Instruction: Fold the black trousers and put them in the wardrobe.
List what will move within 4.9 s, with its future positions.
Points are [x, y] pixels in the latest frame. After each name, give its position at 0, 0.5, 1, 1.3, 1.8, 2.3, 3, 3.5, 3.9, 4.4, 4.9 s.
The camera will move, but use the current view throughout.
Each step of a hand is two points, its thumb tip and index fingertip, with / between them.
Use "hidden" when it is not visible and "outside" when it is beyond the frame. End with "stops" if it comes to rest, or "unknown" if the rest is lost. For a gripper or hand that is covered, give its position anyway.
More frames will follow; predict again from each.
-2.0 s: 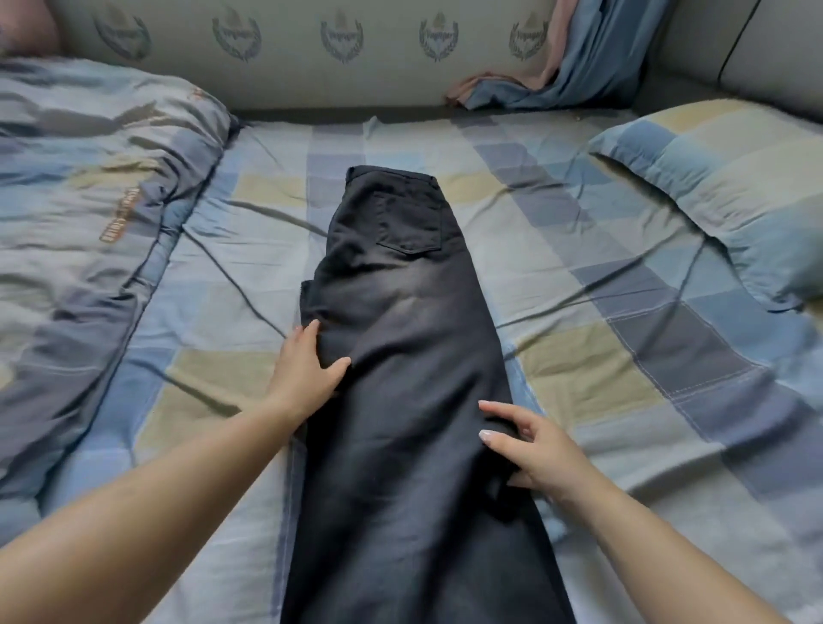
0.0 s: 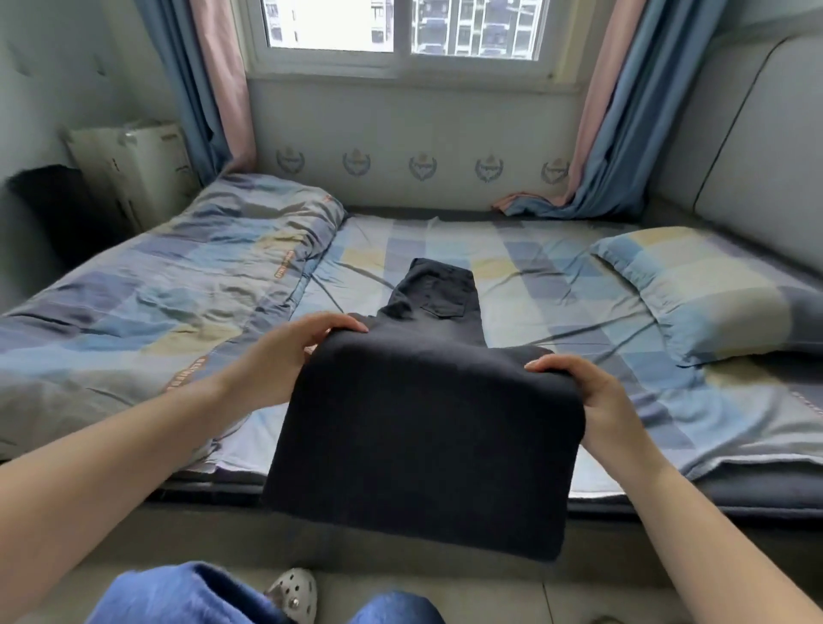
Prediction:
black trousers: [427, 399] [427, 361] [434, 350] [438, 330] [437, 359] [437, 339] [435, 325] [431, 354] [431, 354] [431, 354] [431, 335]
left hand: [348, 356]/[367, 333] [347, 297]/[358, 291] [386, 277]/[390, 279] [401, 270]/[407, 273] [411, 321]/[404, 313] [404, 291]/[404, 294] [439, 277]/[440, 261] [433, 288]/[424, 275] [418, 332]/[411, 316] [396, 381]/[395, 377] [391, 352]/[397, 351]
right hand: [536, 404]/[524, 377] [526, 333]/[505, 328] [499, 310]/[486, 305] [480, 305]/[475, 310] [476, 326]/[474, 326] [481, 312]/[475, 312] [437, 285]/[445, 270] [442, 291]/[452, 282] [442, 331]/[447, 314] [459, 388]/[458, 362] [478, 368]/[471, 353]

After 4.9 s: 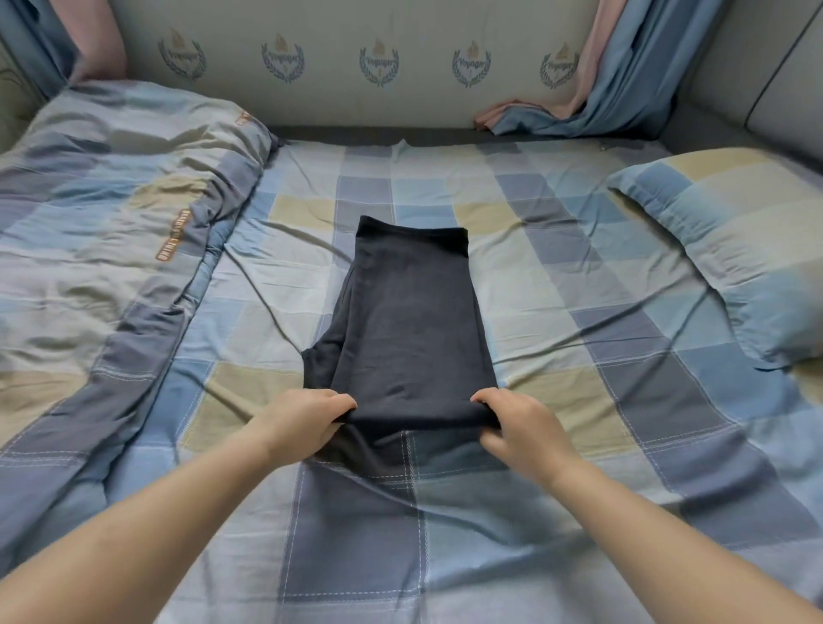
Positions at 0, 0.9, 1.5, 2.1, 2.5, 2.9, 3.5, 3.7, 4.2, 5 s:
black trousers: [405, 337] [401, 460] [402, 434] [397, 427] [397, 427] [397, 427] [394, 426] [392, 424] [569, 544] hidden
left hand: [343, 413]/[353, 404] [287, 418]/[291, 404] [347, 329]/[336, 333] [401, 393]/[391, 352] [385, 404]/[372, 365] [349, 441]/[334, 396] [343, 430]/[346, 381] [343, 426]/[342, 379] [410, 500]/[433, 328] unknown
right hand: [486, 428]/[473, 401] [529, 430]/[523, 405] [471, 335]/[482, 332] [402, 391]/[409, 353] [411, 404]/[426, 360] [470, 457]/[490, 407] [451, 441]/[463, 393] [448, 432]/[460, 387] outside unknown

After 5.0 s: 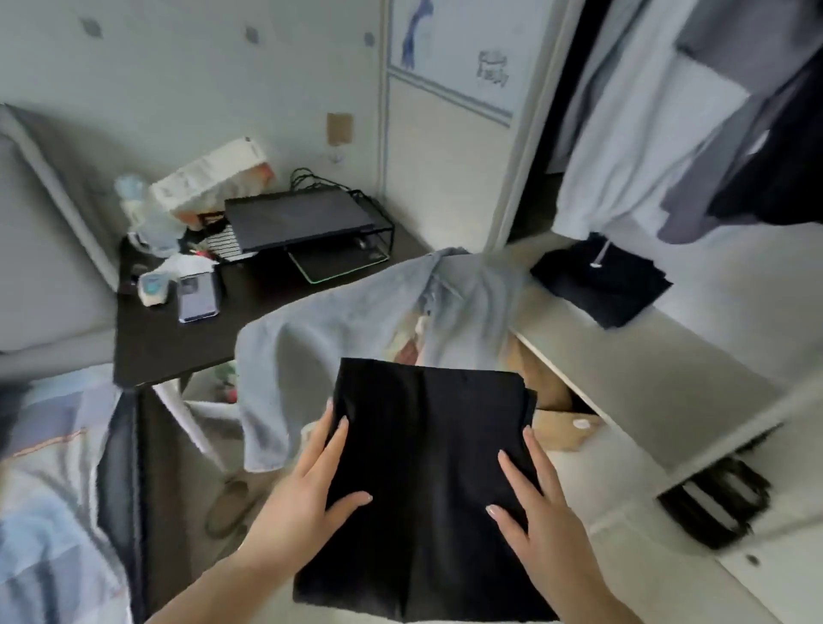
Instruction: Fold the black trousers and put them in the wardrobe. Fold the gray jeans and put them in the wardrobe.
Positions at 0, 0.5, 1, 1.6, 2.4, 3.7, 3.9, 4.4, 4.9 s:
black trousers: [424, 489] [600, 427] [664, 346] [659, 382] [709, 357] [717, 322] stops
gray jeans: [373, 322] [373, 322] [373, 322] [373, 322] [373, 322] [373, 322] [373, 322] [373, 322] [393, 365]
left hand: [367, 496]/[338, 411] [553, 409]/[551, 352] [635, 334]/[647, 299] [629, 392]/[640, 386] [686, 364]/[694, 359] [586, 261]/[591, 256] [514, 240]/[516, 235] [370, 258]/[367, 255] [421, 254]/[420, 260]
right hand: [480, 522]/[489, 459] [637, 454]/[656, 424] [693, 381]/[717, 362] [645, 399]/[657, 405] [703, 370]/[719, 371] [611, 278]/[606, 265] [564, 253]/[556, 240] [462, 244]/[454, 232] [464, 256]/[442, 259]

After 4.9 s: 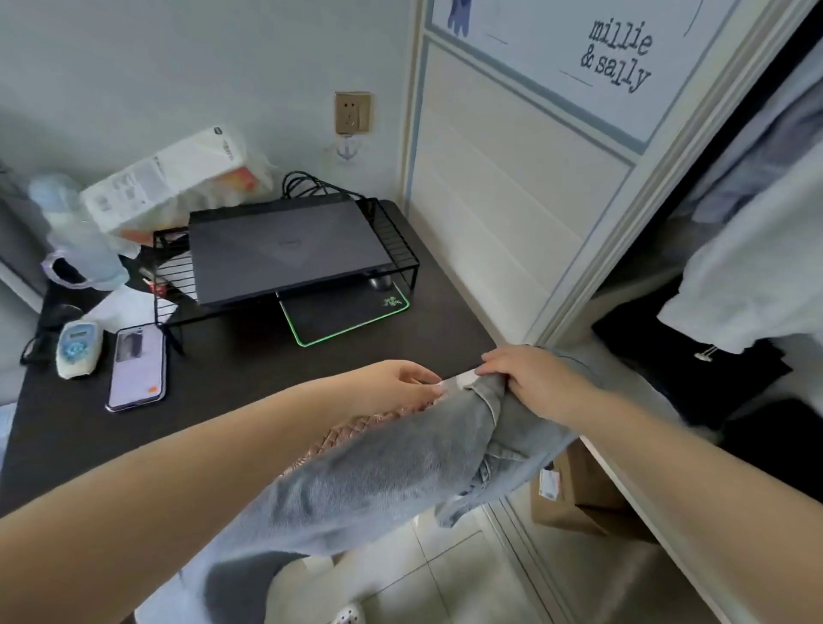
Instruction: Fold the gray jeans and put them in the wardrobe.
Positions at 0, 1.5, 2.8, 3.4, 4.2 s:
gray jeans: [392, 470] [392, 416] hidden hidden hidden

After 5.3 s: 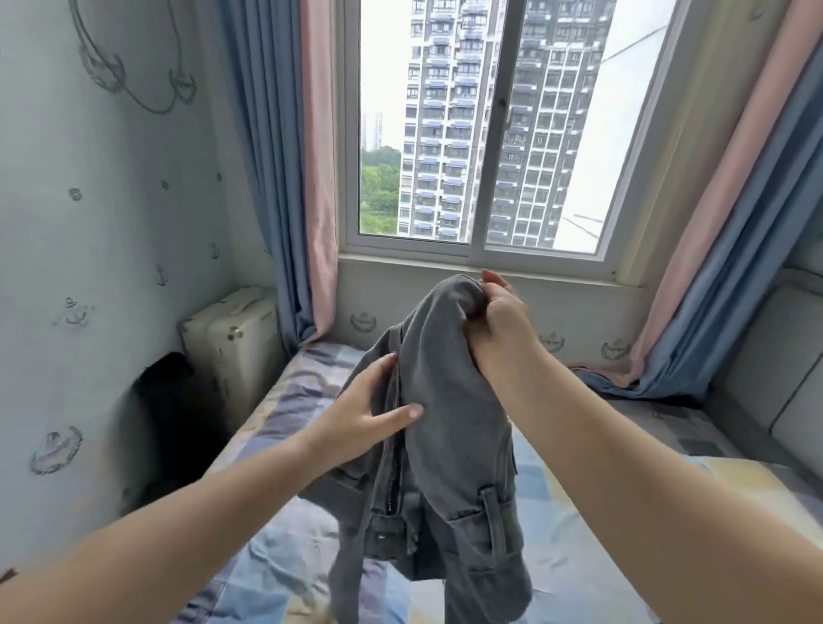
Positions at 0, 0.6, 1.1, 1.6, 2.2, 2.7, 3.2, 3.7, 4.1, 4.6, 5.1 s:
gray jeans: [437, 450] [394, 476] [413, 477] [412, 457] [410, 511] [410, 497] [404, 470] [404, 480] [394, 496] [410, 511] [434, 477]
left hand: [427, 407]/[408, 353] [374, 353]/[386, 350] [384, 342]/[396, 355] [336, 463]/[378, 490] [308, 417]/[336, 409] [442, 392]/[461, 362] [420, 337]/[422, 337] [351, 373]/[352, 362] [339, 414]/[358, 353] [303, 432]/[335, 393] [369, 297]/[347, 291]
right hand: [478, 289]/[481, 274] [425, 445]/[422, 371] [455, 358]/[451, 335] [478, 307]/[480, 297] [523, 399]/[515, 379] [425, 357]/[421, 360] [399, 444]/[427, 381] [515, 424]/[499, 413] [524, 403]/[515, 410] [557, 390]/[546, 397] [631, 345]/[650, 364]

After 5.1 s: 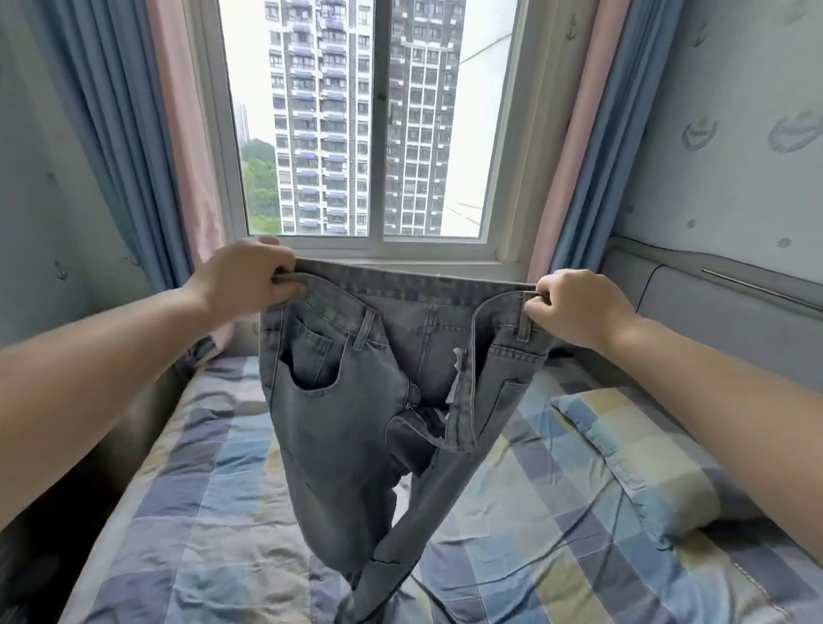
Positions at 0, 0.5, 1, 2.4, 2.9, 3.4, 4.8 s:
gray jeans: [392, 444] outside hidden [441, 412] [441, 412] [441, 412] [418, 502]
left hand: [303, 288]/[279, 283] outside unknown
right hand: [535, 298]/[549, 311] outside unknown

